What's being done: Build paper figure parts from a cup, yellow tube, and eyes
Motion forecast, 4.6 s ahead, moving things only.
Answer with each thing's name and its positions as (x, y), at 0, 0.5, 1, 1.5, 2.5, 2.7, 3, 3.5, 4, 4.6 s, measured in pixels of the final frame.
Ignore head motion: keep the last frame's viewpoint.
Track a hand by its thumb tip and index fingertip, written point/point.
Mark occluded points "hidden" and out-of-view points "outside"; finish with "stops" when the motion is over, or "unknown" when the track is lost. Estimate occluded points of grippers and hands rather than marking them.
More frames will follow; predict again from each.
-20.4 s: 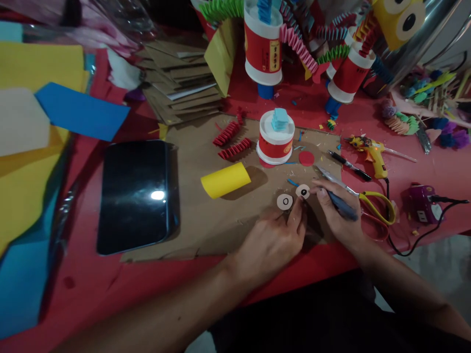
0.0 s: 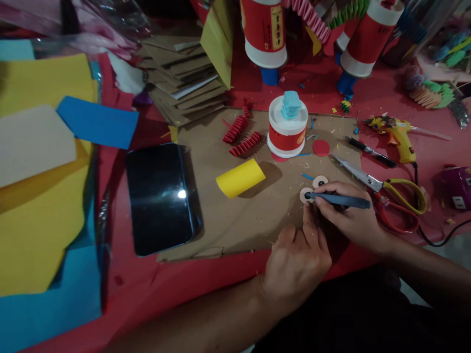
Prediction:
blue-grey marker pen: (340, 199) (366, 195) (394, 200) (409, 242) (347, 213) (346, 214) (347, 216) (353, 213) (366, 195) (358, 195)
round paper eye: (320, 182) (320, 182) (320, 182) (320, 182) (324, 188) (324, 191) stops
left hand: (307, 229)/(312, 218) (312, 227)/(313, 216) (312, 219)/(313, 209) (310, 216)/(304, 217) (314, 225)/(312, 207) (314, 223)/(307, 213) (324, 231)/(321, 215) (309, 226)/(320, 210) (309, 226)/(320, 208) (313, 227)/(319, 212)
right hand: (317, 199)/(313, 197) (337, 190)/(334, 192) (363, 186)/(360, 177) (373, 218)/(369, 207) (337, 214)/(319, 201) (339, 213)/(319, 203) (338, 215)/(320, 203) (339, 215)/(324, 203) (338, 190)/(338, 188) (333, 191)/(329, 195)

